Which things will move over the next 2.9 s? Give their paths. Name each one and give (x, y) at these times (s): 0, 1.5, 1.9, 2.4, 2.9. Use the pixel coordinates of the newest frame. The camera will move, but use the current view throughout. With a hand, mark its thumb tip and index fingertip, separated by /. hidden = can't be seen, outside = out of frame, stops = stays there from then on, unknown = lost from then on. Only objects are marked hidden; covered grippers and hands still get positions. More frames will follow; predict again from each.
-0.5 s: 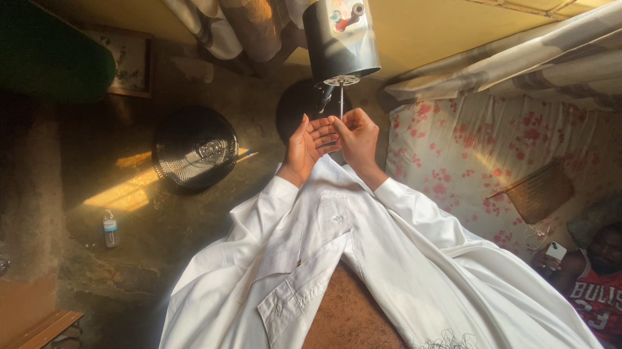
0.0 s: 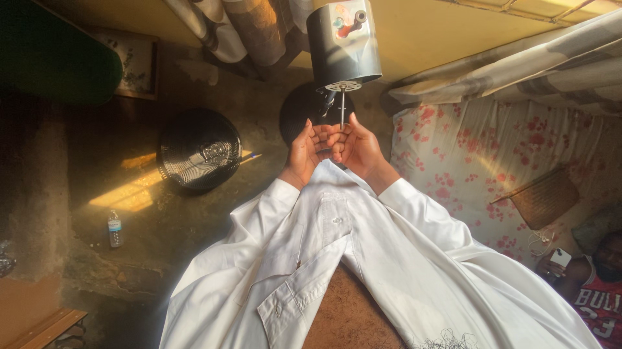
right hand: (356, 114)/(331, 130) (346, 126)/(326, 133) (334, 122)/(328, 128) (350, 108)/(328, 128) (334, 128)/(331, 133)

